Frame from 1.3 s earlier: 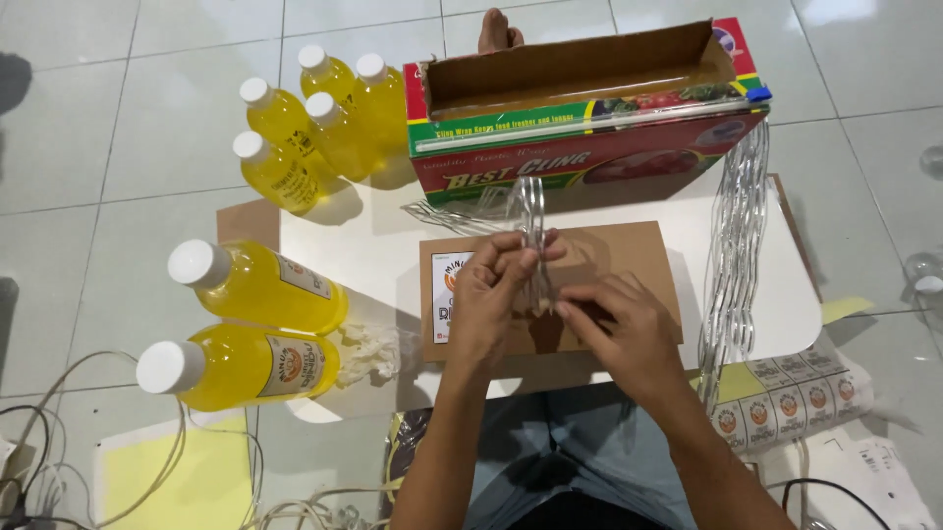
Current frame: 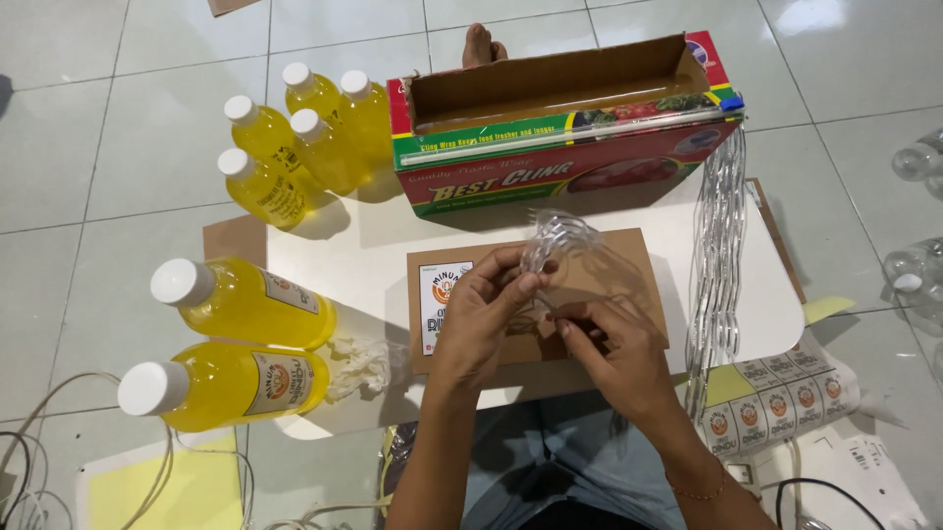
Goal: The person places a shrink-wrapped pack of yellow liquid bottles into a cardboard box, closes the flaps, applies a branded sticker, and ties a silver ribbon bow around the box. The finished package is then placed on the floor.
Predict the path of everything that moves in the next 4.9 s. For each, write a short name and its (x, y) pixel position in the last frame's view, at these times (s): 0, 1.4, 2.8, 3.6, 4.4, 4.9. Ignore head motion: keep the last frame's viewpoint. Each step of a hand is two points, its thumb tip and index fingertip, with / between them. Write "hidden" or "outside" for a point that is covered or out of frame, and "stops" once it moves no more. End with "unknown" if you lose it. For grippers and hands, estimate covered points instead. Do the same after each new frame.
silver ribbon bow: (548, 253) (475, 233) (504, 250) (516, 255) (559, 310) (564, 309)
left hand: (536, 274)/(538, 254) (477, 251)/(489, 242) (507, 271)/(505, 249) (511, 270)/(513, 262) (562, 315)/(559, 301) (551, 321)/(555, 281)
right hand: (560, 327)/(563, 327) (573, 410)/(574, 407) (615, 457)/(623, 454) (644, 461)/(647, 460) (585, 313)/(577, 300) (595, 312)/(585, 304)

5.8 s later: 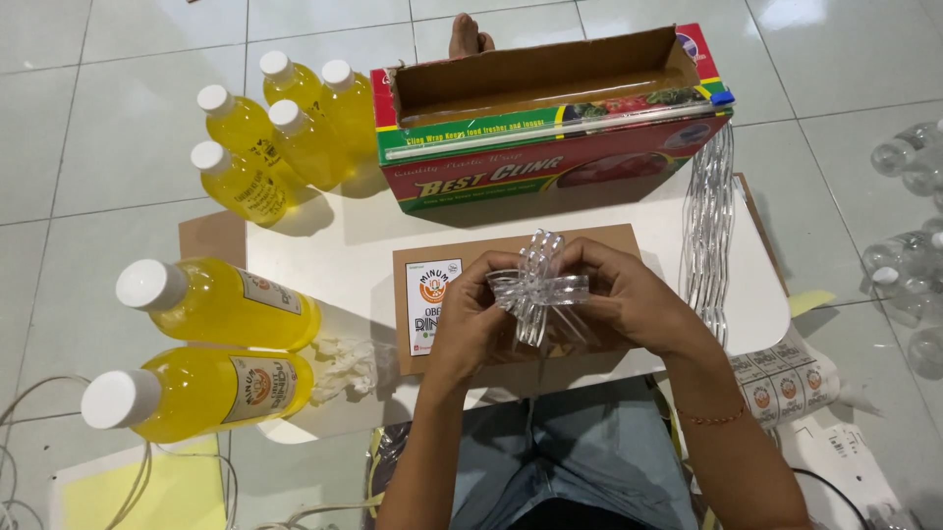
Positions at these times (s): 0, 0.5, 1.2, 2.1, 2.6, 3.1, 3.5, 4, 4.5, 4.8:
silver ribbon bow: (539, 287) (552, 302) (568, 309) (572, 293) (572, 290) (530, 303) (521, 299) (522, 299) (525, 290) (517, 290)
left hand: (528, 307)/(528, 270) (538, 315)/(543, 269) (531, 326)/(556, 297) (554, 320)/(557, 300) (554, 337)/(554, 328) (541, 387)/(542, 377) (541, 388)/(513, 369) (541, 375)/(526, 312) (546, 378)/(522, 318) (549, 375)/(518, 325)
right hand: (557, 304)/(554, 274) (575, 311)/(567, 303) (605, 335)/(599, 305) (603, 305)/(595, 287) (606, 286)/(607, 270) (547, 289)/(544, 280) (535, 286)/(532, 272) (539, 282)/(542, 266) (513, 249)/(508, 244) (501, 246)/(499, 236)

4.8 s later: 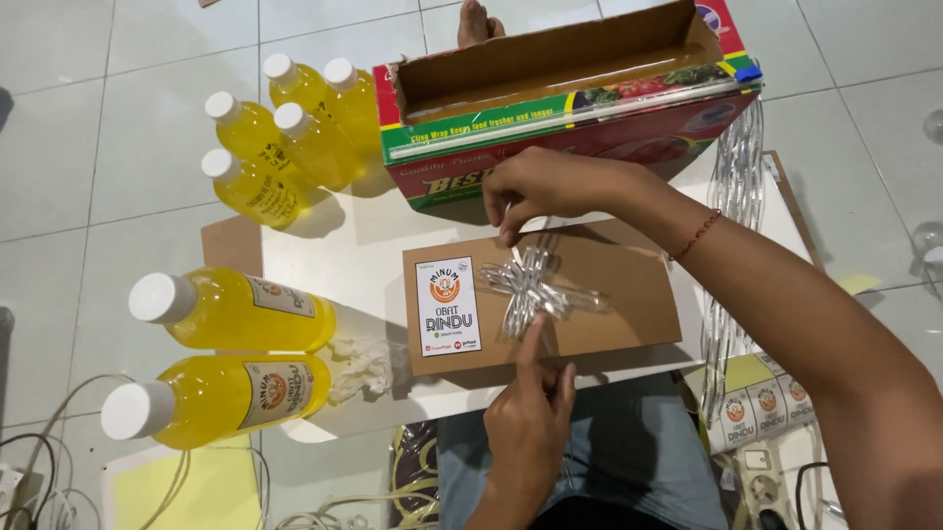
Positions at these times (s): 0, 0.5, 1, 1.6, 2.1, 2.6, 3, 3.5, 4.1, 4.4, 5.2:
silver ribbon bow: (528, 286) (523, 286) (518, 287) (520, 284) (531, 282) (528, 315) (522, 339) (518, 291) (597, 270) (658, 275) (671, 295)
brown cardboard box with sticker: (539, 297) (539, 297) (539, 297) (539, 297) (539, 297) (531, 330) (528, 355) (495, 306) (516, 254) (589, 254) (620, 260)
left hand: (563, 371)/(529, 322) (546, 388)/(536, 378) (532, 399)/(536, 391) (537, 392)/(538, 379) (539, 393)/(542, 378) (528, 411)/(536, 407) (516, 426)/(536, 422) (468, 391)/(474, 378) (486, 365)/(488, 338) (542, 367)/(548, 348) (537, 374)/(544, 357)
right hand: (509, 241)/(508, 230) (504, 243)/(511, 235) (509, 244)/(517, 234) (513, 232)/(519, 234) (517, 232)/(528, 234) (511, 263)/(521, 262) (502, 288)/(514, 285) (504, 240)/(510, 236) (577, 200)/(569, 191) (588, 208)/(573, 199) (628, 206)/(654, 181)

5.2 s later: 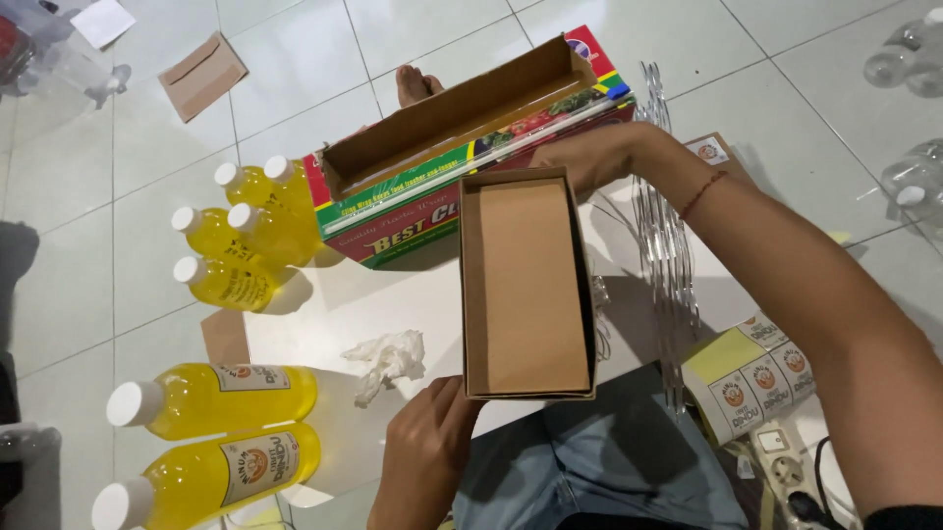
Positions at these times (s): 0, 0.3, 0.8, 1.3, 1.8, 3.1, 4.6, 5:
silver ribbon bow: (598, 302) (591, 296) (591, 288) (596, 294) (446, 299) (480, 373) (503, 315) (508, 313)
brown cardboard box with sticker: (528, 284) (519, 283) (521, 291) (525, 293) (530, 295) (531, 304) (427, 218) (427, 218)
left hand: (479, 406)/(481, 389) (478, 393)/(477, 369) (478, 386)/(472, 354) (486, 386)/(478, 359) (499, 382)/(469, 343) (531, 385)/(494, 358) (492, 344)/(486, 322) (498, 341)/(492, 323)
right hand: (550, 222)/(567, 193) (524, 215)/(544, 194) (531, 227)/(532, 203) (564, 268)/(559, 247) (579, 270)/(567, 251) (640, 349)/(642, 294) (555, 283)/(545, 291) (552, 311)/(542, 306)

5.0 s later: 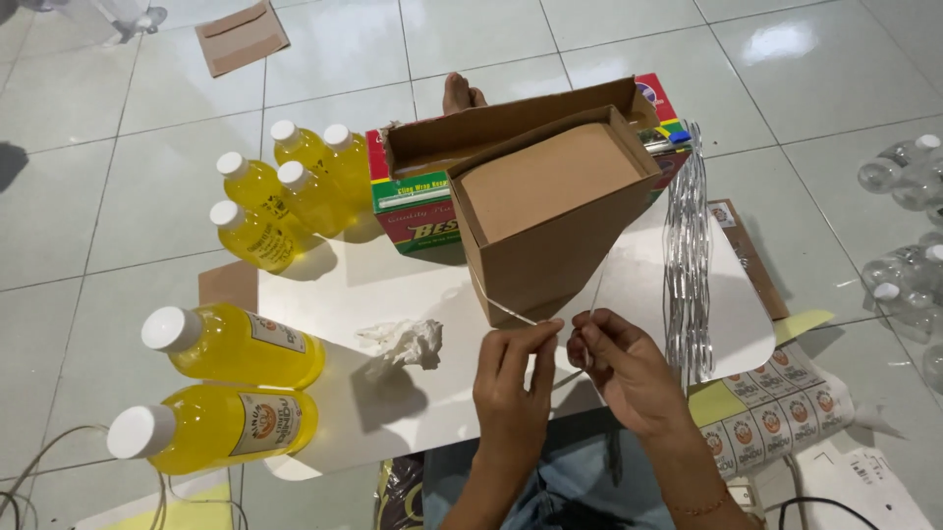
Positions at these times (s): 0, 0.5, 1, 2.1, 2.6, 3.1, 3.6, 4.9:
silver ribbon bow: (557, 322) (568, 329) (560, 324) (556, 319) (556, 313) (559, 319) (555, 312) (554, 303)
left hand: (554, 344)/(556, 324) (572, 348)/(529, 324) (573, 356)/(499, 308) (528, 307)/(531, 313) (551, 314)/(545, 319) (566, 325)/(551, 320) (552, 316)/(544, 315) (553, 310)/(548, 311)
right hand: (591, 330)/(581, 324) (590, 341)/(593, 344) (571, 334)/(577, 332) (587, 333)/(588, 335) (563, 331)/(562, 324) (564, 326)/(569, 319) (574, 324)/(582, 319) (562, 318)/(569, 283)

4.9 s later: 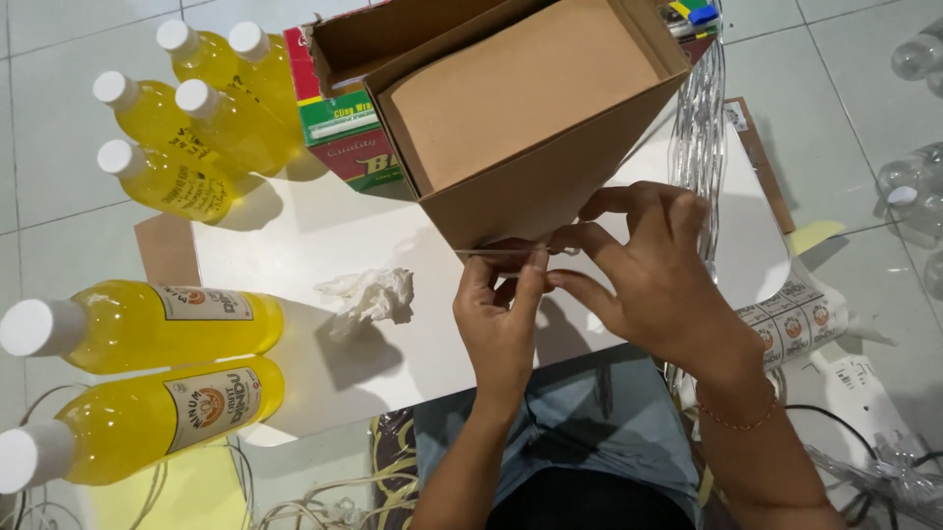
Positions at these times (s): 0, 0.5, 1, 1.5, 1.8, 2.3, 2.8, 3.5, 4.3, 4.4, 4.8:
silver ribbon bow: (542, 250) (543, 248) (540, 241) (531, 227) (530, 228) (527, 225) (529, 217) (542, 208) (536, 200) (541, 197) (546, 198)
brown cardboard box with sticker: (525, 124) (525, 124) (525, 124) (525, 124) (525, 124) (525, 124) (544, 119) (558, 113) (512, 113) (518, 114) (518, 96)
left hand: (540, 261)/(534, 261) (538, 259)/(531, 258) (536, 251)/(525, 257) (501, 235)/(489, 256) (493, 230)/(488, 261) (484, 232)/(487, 266) (494, 236)/(487, 254) (543, 281)/(544, 270) (526, 248)/(546, 238) (524, 245)/(549, 235) (524, 237)/(532, 233)
right hand: (553, 268)/(560, 224) (576, 273)/(584, 232) (576, 242)/(567, 246) (581, 205)/(564, 212) (583, 204)/(565, 210) (585, 207)/(549, 213) (590, 214)/(545, 206) (573, 207)/(542, 195) (581, 207)/(592, 178) (587, 197)/(602, 177) (600, 224)/(603, 211)

